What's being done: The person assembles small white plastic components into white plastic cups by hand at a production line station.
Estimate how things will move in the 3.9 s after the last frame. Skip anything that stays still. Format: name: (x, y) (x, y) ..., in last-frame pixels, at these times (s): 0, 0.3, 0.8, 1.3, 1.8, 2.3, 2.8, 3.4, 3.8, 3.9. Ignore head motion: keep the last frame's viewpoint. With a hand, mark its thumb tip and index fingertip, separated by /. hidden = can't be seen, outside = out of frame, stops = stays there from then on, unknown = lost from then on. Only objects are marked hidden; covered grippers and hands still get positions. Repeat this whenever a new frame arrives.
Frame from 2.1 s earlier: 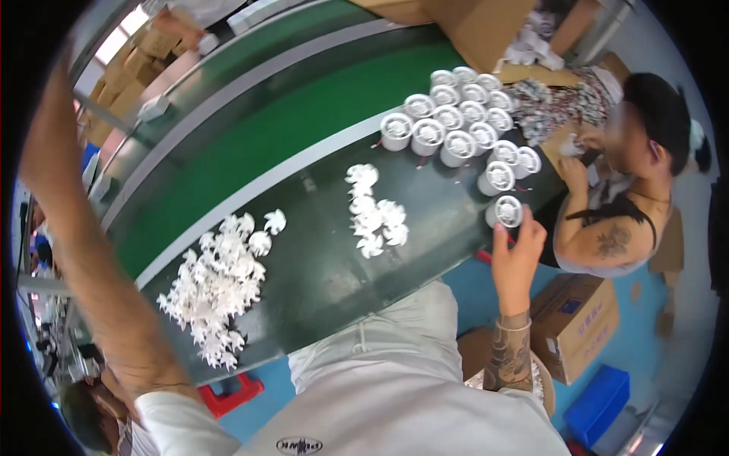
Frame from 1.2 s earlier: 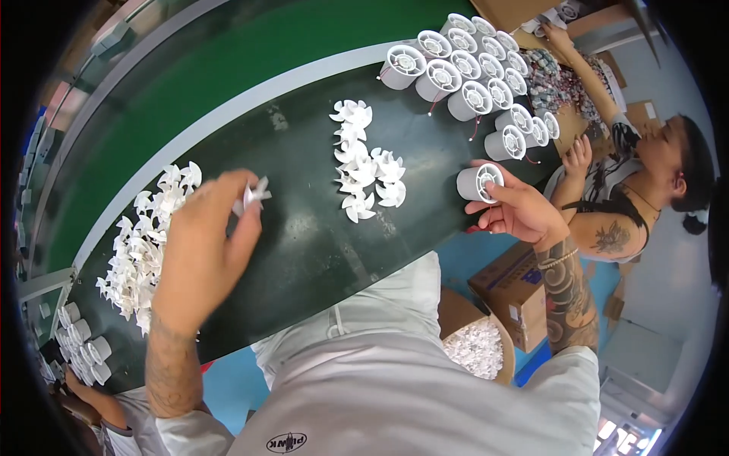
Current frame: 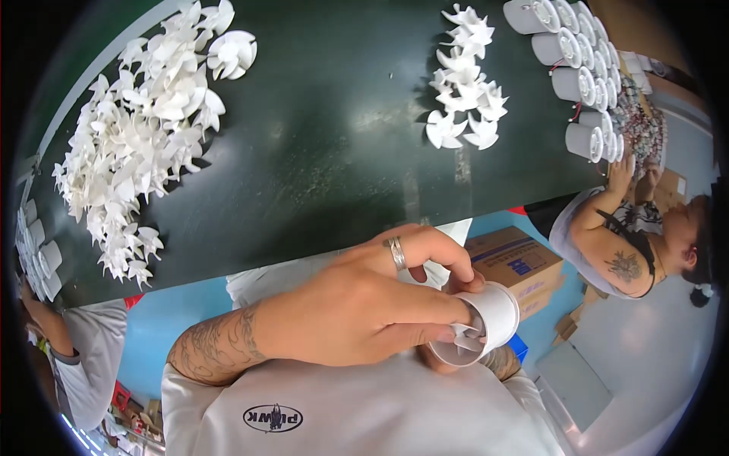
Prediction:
white plastic cup housing: (478, 323) (471, 329) (455, 338) (447, 328) (444, 324) (438, 331) (333, 169) (362, 133) stops
white plastic fan blade: (466, 336) (452, 342) (428, 349) (431, 338) (415, 339) (416, 349) (344, 171) (366, 130) (367, 126) (363, 123)
left hand: (446, 342)/(465, 322) (431, 350)/(442, 332) (423, 352)/(407, 319) (391, 335)/(398, 307) (393, 331)/(399, 306) (408, 347)/(410, 300) (331, 209)/(340, 136) (376, 162)/(371, 118) (380, 151)/(374, 115) (375, 152)/(367, 119)
right hand: (438, 310)/(427, 286) (440, 329)/(428, 296) (480, 342)/(434, 306) (442, 323)/(407, 304) (430, 359)/(408, 316) (421, 362)/(408, 298) (429, 202)/(423, 156) (394, 129)/(393, 125) (404, 125)/(405, 121) (391, 112)/(394, 106)

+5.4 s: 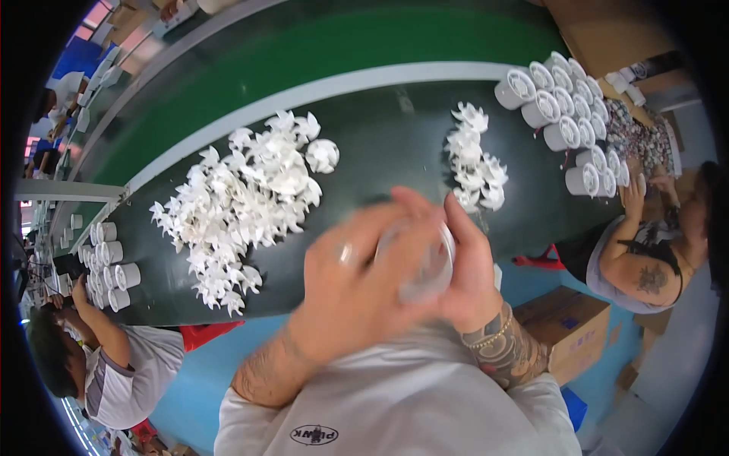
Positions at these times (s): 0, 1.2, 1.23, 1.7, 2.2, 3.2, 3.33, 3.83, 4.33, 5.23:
white plastic cup housing: (415, 260) (272, 275) (275, 277) hidden hidden hidden hidden hidden hidden hidden
white plastic cup housing: (540, 109) (540, 109) (540, 109) (540, 109) (562, 126) (531, 186) (531, 187) (529, 207) (537, 324) (503, 354)
white plastic fan blade: (322, 155) (322, 155) (322, 155) (322, 155) (322, 155) (341, 149) (343, 142) (400, 224) (490, 313) (489, 349)
left hand: (427, 280)/(440, 230) (239, 282)/(274, 169) (228, 307)/(256, 174) unknown
right hand: (463, 202)/(403, 196) (553, 162)/(547, 146) (578, 146)/(575, 130) (620, 110)/(623, 101) (540, 132)/(556, 115) (539, 184)/(523, 172) (538, 185)/(527, 171) (536, 203)/(520, 187) (531, 301)/(493, 327) (474, 351)/(458, 361)

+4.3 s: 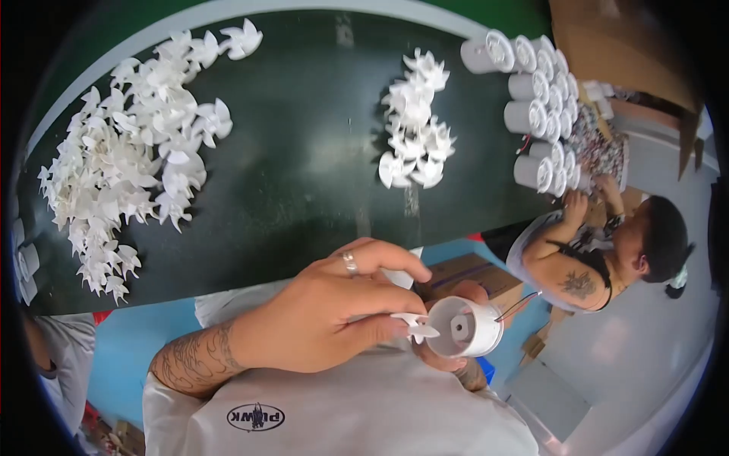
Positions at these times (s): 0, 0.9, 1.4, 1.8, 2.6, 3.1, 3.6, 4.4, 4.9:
white plastic cup housing: (465, 327) (423, 353) (419, 366) (426, 372) (420, 338) (312, 213) (319, 203) (344, 318) (318, 208)
white plastic fan blade: (416, 327) (410, 362) (392, 375) (398, 364) (412, 341) (318, 219) (320, 208) (352, 346) (318, 220)
left hand: (401, 321)/(420, 313) (397, 365)/(402, 355) (393, 375)/(361, 353) (393, 393)/(371, 358) (398, 359)/(405, 311) (314, 247)/(327, 182) (325, 215)/(320, 172) (338, 303)/(349, 295) (317, 226)/(315, 203)
right hand: (458, 293)/(413, 324) (387, 334)/(370, 342) (429, 368)/(398, 354) (437, 373)/(427, 359) (402, 332)/(363, 337) (382, 276)/(372, 248) (356, 190)/(345, 163) (368, 340)/(391, 226) (335, 221)/(337, 181)

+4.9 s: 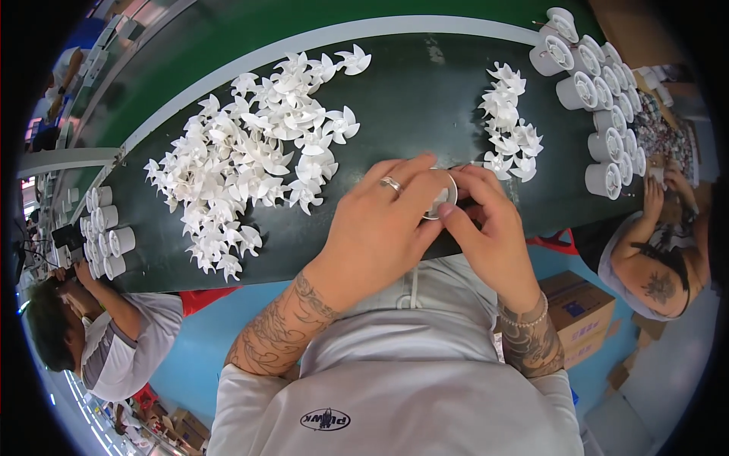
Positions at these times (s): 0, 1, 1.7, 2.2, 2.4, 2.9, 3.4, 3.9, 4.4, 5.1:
white plastic cup housing: (434, 194) (439, 165) (435, 150) (429, 154) (448, 165) (472, 193) (451, 210) (447, 267) (414, 181) (322, 188)
white plastic fan blade: (437, 198) (437, 165) (441, 202) (397, 195) (422, 215) (386, 204) hidden hidden hidden hidden
left hand: (431, 214)/(430, 191) (448, 178)/(440, 151) (430, 216)/(433, 186) (408, 207)/(408, 181) (419, 223)/(425, 192) (394, 215)/(381, 192) (449, 246)/(444, 172) (476, 236)/(474, 153) (459, 211)/(418, 139) (319, 206)/(300, 165)
right hand: (446, 211)/(446, 177) (466, 171)/(474, 170) (478, 221)/(475, 196) (442, 201)/(450, 140) (441, 228)/(459, 152) (484, 234)/(521, 145) (480, 220)/(454, 166) (489, 142)/(421, 133) (463, 158)/(425, 163) (664, 114)/(673, 104)

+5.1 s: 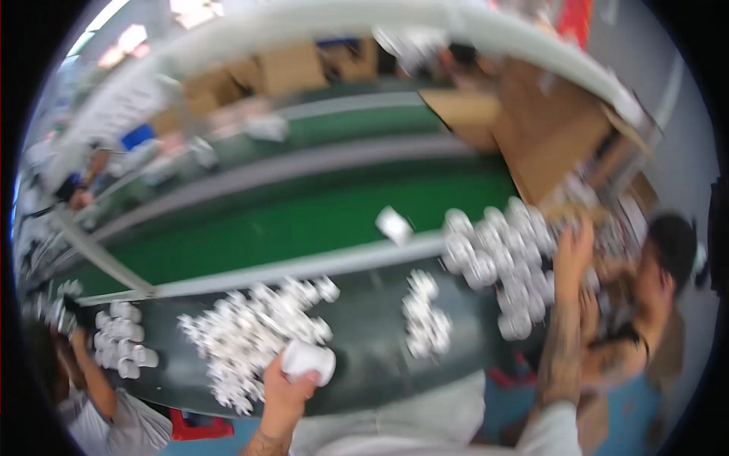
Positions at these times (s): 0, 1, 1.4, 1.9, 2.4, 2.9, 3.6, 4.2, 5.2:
white plastic fan blade: hidden (302, 327) (319, 387) (342, 375) hidden hidden (397, 410) (385, 402) (392, 320)
white plastic cup housing: (394, 226) (394, 226) (370, 254) (391, 382) (372, 380) (383, 385) (448, 402) (439, 424) (455, 368)
white plastic fan blade: (326, 290) (326, 290) (326, 290) (326, 290) (326, 290) (326, 290) (326, 290) (326, 290) (390, 340)
left hand: (306, 371)/(296, 350) (290, 273)/(295, 283) (317, 385)/(319, 375) (339, 377)/(345, 367) (355, 368)/(371, 366) (370, 375)/(386, 368) (382, 409)/(385, 400) (383, 416)/(386, 408) (385, 345)/(389, 330)
right hand: (565, 231)/(573, 214) (421, 271)/(426, 246) (374, 244)/(371, 237) (397, 400)/(400, 363) (386, 400)/(388, 370) (399, 389)/(398, 360) (466, 373)/(442, 390) (441, 412)/(438, 437) (466, 371)/(459, 352)

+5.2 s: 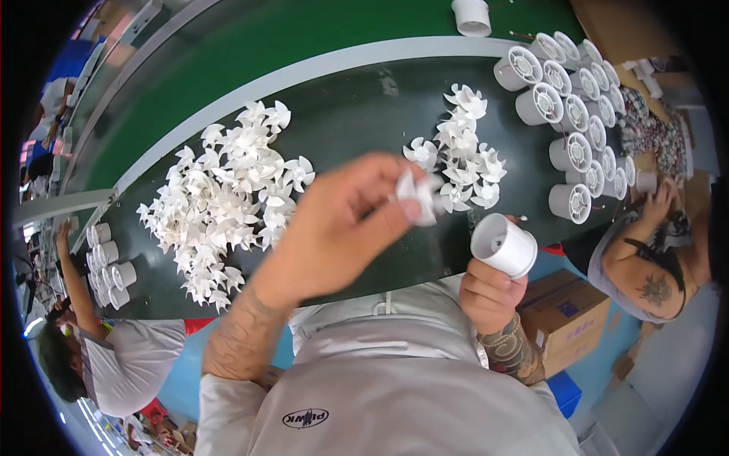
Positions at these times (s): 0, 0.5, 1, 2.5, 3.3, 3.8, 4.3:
white plastic cup housing: (503, 245) (455, 287) (424, 312) (400, 329) (297, 347) (147, 298) (115, 287)
white plastic fan blade: (418, 196) (430, 307) (430, 333) (414, 348) hidden hidden hidden
white plastic cup housing: (472, 16) (472, 16) (472, 16) (472, 16) (472, 16) (472, 16) (353, 137)
left hand: (406, 202)/(413, 175) (412, 312)/(424, 296) (416, 338)/(422, 319) (408, 342)/(404, 317) (380, 352)/(366, 293) (149, 298)/(143, 302) (196, 281)/(179, 270)
right hand: (515, 252)/(509, 220) (456, 254)/(458, 259) (426, 289)/(412, 294) (440, 303)/(425, 321) (394, 310)/(368, 286) (415, 90)/(416, 59) (367, 162)/(364, 111)

